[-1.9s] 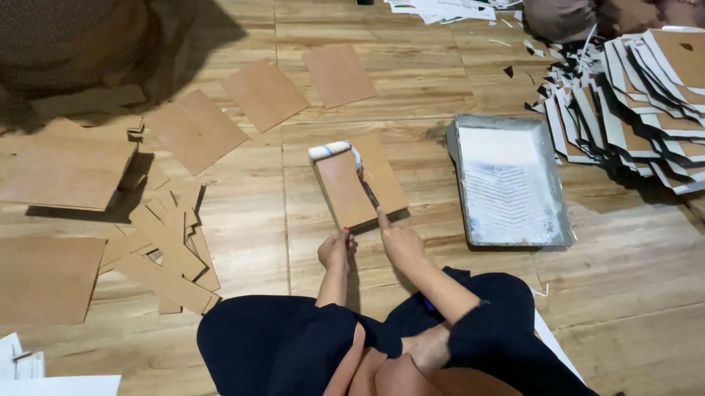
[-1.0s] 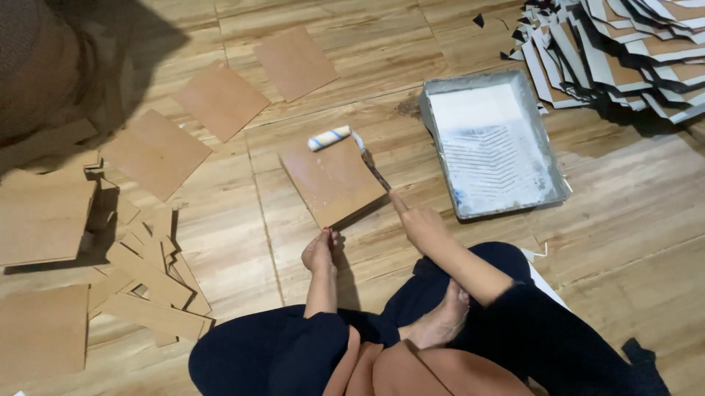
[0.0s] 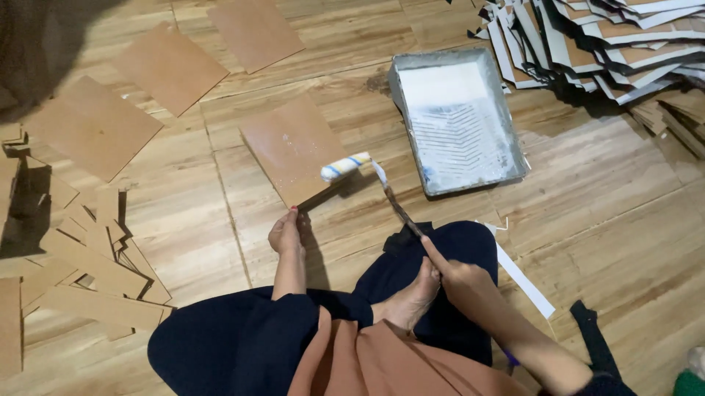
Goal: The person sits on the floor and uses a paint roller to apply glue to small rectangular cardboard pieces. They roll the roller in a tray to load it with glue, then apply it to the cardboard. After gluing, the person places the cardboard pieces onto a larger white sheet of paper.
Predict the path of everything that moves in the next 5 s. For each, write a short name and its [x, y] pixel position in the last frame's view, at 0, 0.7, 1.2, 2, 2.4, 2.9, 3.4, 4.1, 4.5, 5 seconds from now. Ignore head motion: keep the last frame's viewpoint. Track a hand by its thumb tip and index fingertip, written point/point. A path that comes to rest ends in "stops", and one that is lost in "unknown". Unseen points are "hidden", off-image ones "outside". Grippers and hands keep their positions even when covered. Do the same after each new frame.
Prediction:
paint roller with blue handle: [394, 204] [334, 153] [359, 216] [502, 157] [491, 157] [496, 167] stops
rectangular cardboard piece: [295, 150] [292, 157] [299, 153] [299, 153] [299, 153] [299, 150] [304, 181] [311, 101] outside [339, 5]
left hand: [294, 210]/[294, 215] [294, 211]/[290, 216] [269, 240]/[274, 238] [278, 245]/[279, 241] [278, 232]/[279, 226] [297, 210]/[279, 206] [282, 237]/[277, 232] [296, 175]/[287, 167] [323, 29]/[316, 21] [292, 102]/[288, 93]
right hand: [448, 274]/[422, 243] [373, 206]/[354, 180] [415, 276]/[391, 249] [515, 219]/[517, 193] [481, 186]/[489, 170] [356, 175]/[350, 170] [367, 213]/[361, 209] [407, 247]/[397, 234] [403, 228]/[392, 224] [398, 223]/[388, 221]

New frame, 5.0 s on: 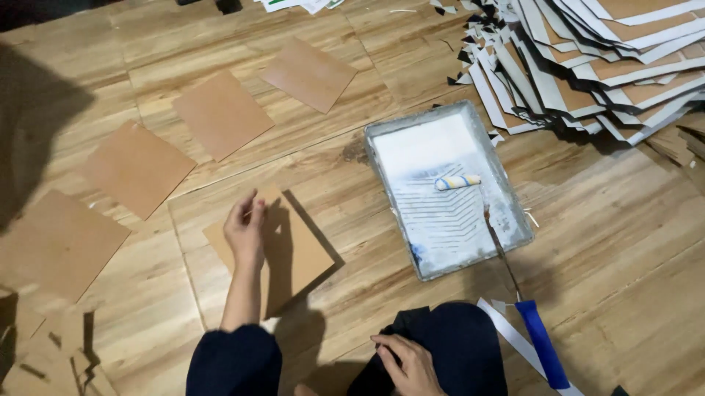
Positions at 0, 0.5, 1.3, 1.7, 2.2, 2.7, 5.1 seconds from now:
left hand: [256, 204]/[251, 194] outside outside outside outside [254, 308]/[251, 302] [80, 395]/outside
right hand: [381, 346]/[371, 339] [379, 365]/[374, 354] outside/[343, 394] outside/[340, 395] [345, 352]/[347, 336] [333, 239]/[341, 236] unknown

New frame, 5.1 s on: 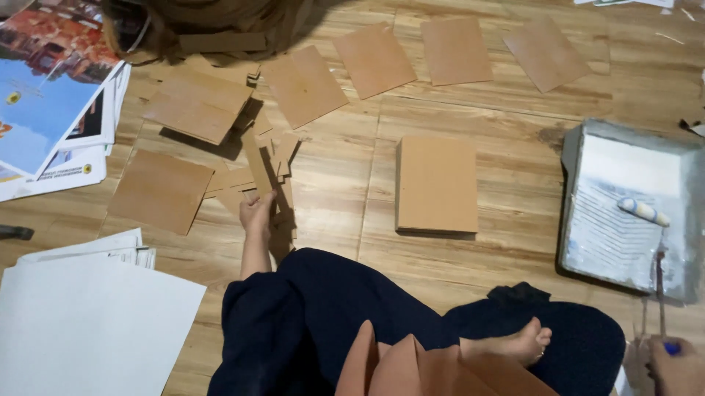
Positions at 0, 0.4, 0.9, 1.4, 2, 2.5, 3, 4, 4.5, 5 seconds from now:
paint roller with blue handle: hidden [704, 267] [459, 224] [447, 223] [452, 231] [456, 219] [501, 197] [469, 226] [487, 170] [473, 187]
narrow cardboard strip: [258, 165] [326, 174] [392, 153] [395, 150] [402, 149] [408, 149] [435, 157] [420, 130] [442, 110] [428, 90]
left hand: [276, 193]/[260, 195] [340, 204]/[337, 192] [398, 206]/[394, 188] [403, 207]/[399, 191] [407, 205]/[402, 186] [411, 208]/[409, 191] [419, 217]/[424, 195] [427, 198]/[435, 183] [446, 167]/[454, 159] [440, 152]/[446, 135]

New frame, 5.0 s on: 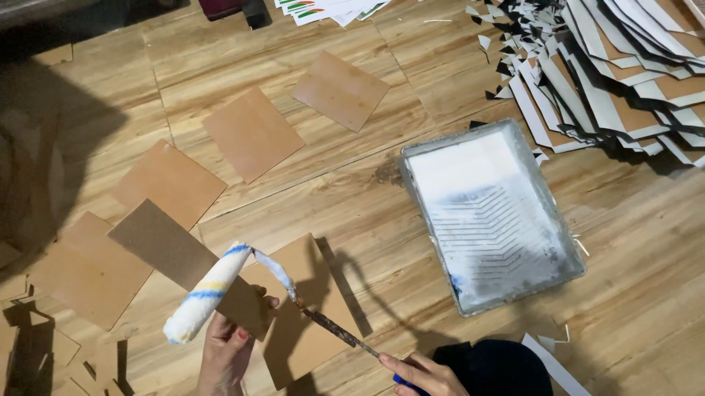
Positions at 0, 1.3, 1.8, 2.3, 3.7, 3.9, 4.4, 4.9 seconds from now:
paint roller with blue handle: [319, 319] outside outside outside outside outside outside outside
narrow cardboard strip: [189, 267] outside outside outside outside outside outside outside
left hand: [246, 330]/[249, 293] outside outside outside outside outside outside outside
right hand: [396, 386]/[383, 356] outside outside outside outside outside outside outside

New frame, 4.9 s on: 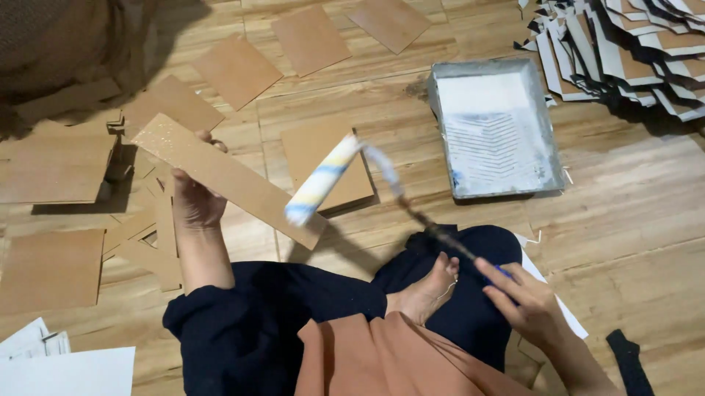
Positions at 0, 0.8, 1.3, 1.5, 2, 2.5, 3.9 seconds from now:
paint roller with blue handle: [416, 216] [366, 215] [603, 144] [548, 146] stops
thick stack of cardboard rectangles: [328, 168] [328, 168] [328, 168] [328, 168] [328, 168] [328, 168] [356, 151]
narrow cardboard strip: [229, 180] [264, 185] [204, 205] [208, 205] [249, 213] [243, 223] [297, 200]
left hand: [177, 174]/[203, 135] [218, 177]/[248, 142] [153, 200]/[178, 155] [163, 207]/[176, 171] [203, 212]/[218, 182] [202, 212]/[222, 194] [267, 180]/[285, 170]
right hand: [488, 285]/[482, 261] [448, 285]/[441, 263] [590, 209]/[600, 188] [553, 195]/[559, 177] [466, 184]/[464, 167] [445, 177]/[447, 158] [381, 188]/[388, 173]

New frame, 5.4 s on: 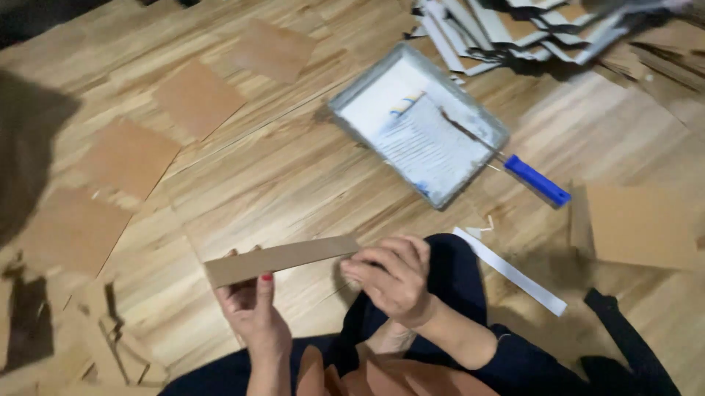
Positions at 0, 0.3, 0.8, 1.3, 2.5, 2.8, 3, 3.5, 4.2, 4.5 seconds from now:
narrow cardboard strip: [282, 259] [183, 346] hidden hidden [362, 173] [186, 289] [140, 352] outside outside outside
large white paper sheet: outside outside outside outside [262, 241] stops
left hand: [265, 275]/[227, 259] [192, 362]/[146, 359] outside outside [342, 257]/[323, 223] [245, 291]/[232, 276] [181, 343]/[176, 334] outside outside outside
right hand: [356, 267]/[350, 263] [220, 352]/[223, 346] [164, 333]/[178, 320] unknown

